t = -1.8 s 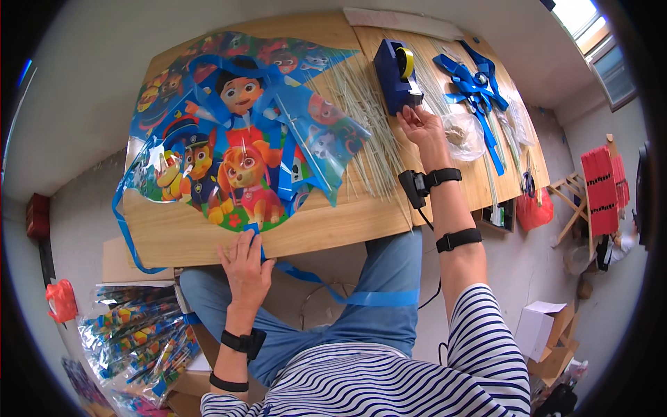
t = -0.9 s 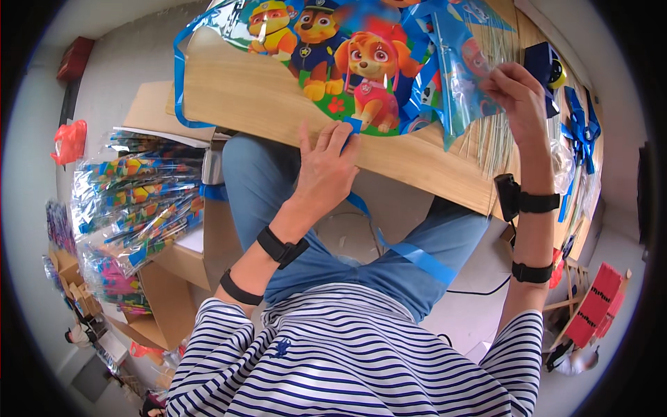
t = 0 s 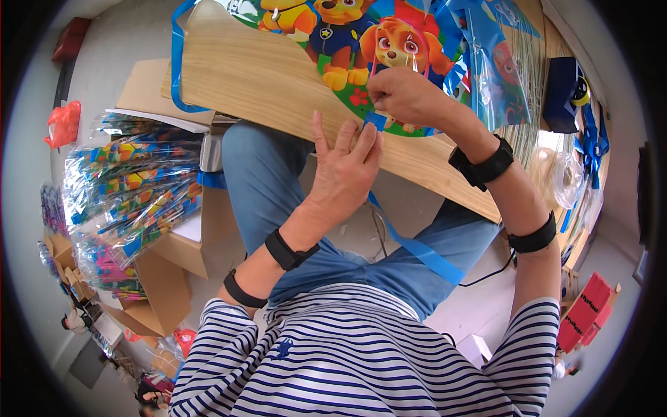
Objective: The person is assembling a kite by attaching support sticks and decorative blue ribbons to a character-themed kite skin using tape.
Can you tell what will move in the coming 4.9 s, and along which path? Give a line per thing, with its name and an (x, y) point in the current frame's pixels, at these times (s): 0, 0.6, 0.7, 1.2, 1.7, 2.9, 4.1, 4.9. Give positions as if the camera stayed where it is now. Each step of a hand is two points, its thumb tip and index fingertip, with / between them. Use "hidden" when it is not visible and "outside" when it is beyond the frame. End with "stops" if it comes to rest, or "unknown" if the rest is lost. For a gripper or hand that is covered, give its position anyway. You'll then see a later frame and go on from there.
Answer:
long blue ribbon: (388, 224) (390, 223) (390, 223) (390, 223) (390, 222) (391, 225) (407, 218) (406, 219)
left hand: (368, 168)/(378, 135) (368, 163)/(376, 137) (369, 163)/(376, 137) (369, 160)/(376, 139) (369, 160)/(376, 139) (375, 159)/(377, 148) (358, 166)/(366, 134) (359, 166)/(367, 134)
right hand: (379, 100)/(386, 98) (379, 100)/(381, 97) (379, 100)/(382, 97) (382, 101)/(384, 96) (382, 104)/(387, 96) (382, 103)/(397, 99) (572, 115)/(569, 119) (560, 124)/(554, 121)

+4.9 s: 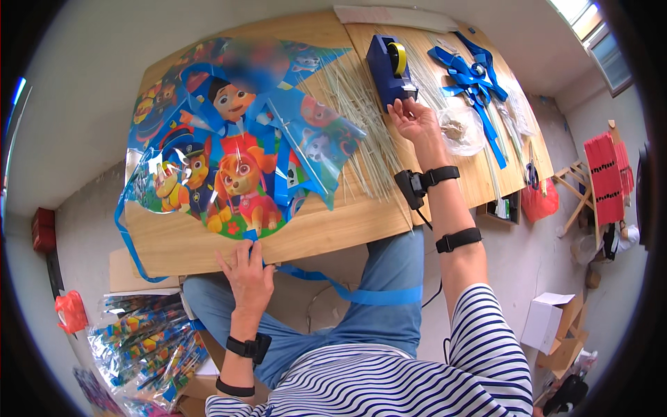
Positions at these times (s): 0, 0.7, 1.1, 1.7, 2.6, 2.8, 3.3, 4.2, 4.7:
piece of clear tape: (406, 99) (405, 109) (280, 169) (250, 224) (253, 226) (253, 226) (255, 228) hidden hidden
left hand: (271, 269)/(258, 245) (272, 267)/(260, 243) (277, 270)/(260, 249) (279, 274)/(264, 259) (284, 267)/(270, 255) (285, 265)/(269, 252) (288, 264)/(271, 248) (281, 267)/(266, 253) (265, 256)/(250, 240)
right hand: (409, 97)/(405, 99) (413, 105)/(415, 102) (288, 166)/(292, 168) (260, 218)/(262, 215) (262, 215)/(264, 213) (260, 215)/(263, 213) (247, 201)/(250, 187) (277, 187)/(274, 180) (321, 186)/(319, 184)

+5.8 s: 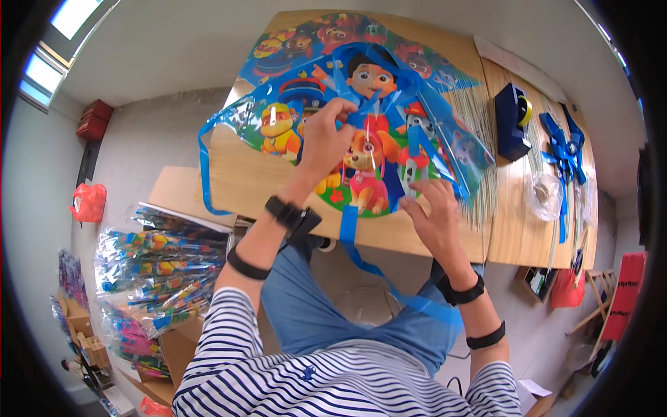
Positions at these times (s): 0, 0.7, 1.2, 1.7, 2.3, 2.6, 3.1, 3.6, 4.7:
long blue ribbon: (384, 279) (384, 279) (384, 279) (384, 279) (384, 279) (384, 279) (423, 293) (421, 292) (395, 277)
long blue ribbon: (360, 50) (473, 383) (443, 400) (406, 371) (362, 325) (355, 303) (375, 214) stops
left hand: (345, 125)/(349, 110) (426, 365)/(438, 347) (436, 380)/(444, 372) (350, 313)/(365, 298) (358, 261)/(358, 248) (366, 230)/(360, 222) (375, 246)/(379, 223) stops
right hand: (405, 203)/(414, 190) (553, 389)/(555, 377) unknown

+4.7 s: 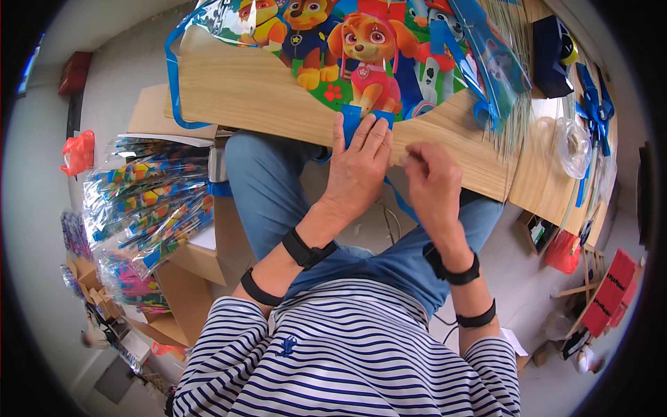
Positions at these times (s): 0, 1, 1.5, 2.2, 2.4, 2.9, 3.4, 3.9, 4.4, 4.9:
long blue ribbon: (385, 118) (381, 117) (381, 118) (377, 116) stops
piece of clear tape: hidden hidden hidden hidden hidden (555, 79) (542, 88) (532, 96) (547, 93) (550, 92)
right hand: (409, 162)/(410, 153) (394, 115)/(401, 113) (392, 116)/(400, 115) (464, 89)/(467, 90) (558, 94)/(560, 96) (562, 75)/(560, 78) (552, 95)/(544, 92) (540, 96)/(540, 95) (545, 95)/(546, 94) (553, 97)/(549, 93)

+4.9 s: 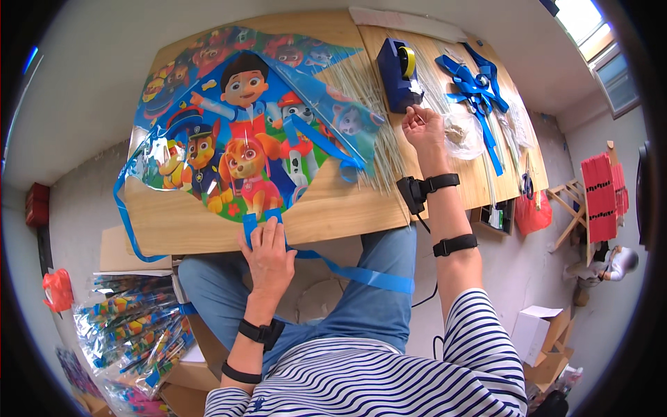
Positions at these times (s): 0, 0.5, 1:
piece of clear tape: (414, 105) (409, 107) (364, 109)
right hand: (418, 108)/(415, 106) (414, 109)/(417, 111) (362, 103)/(362, 106)

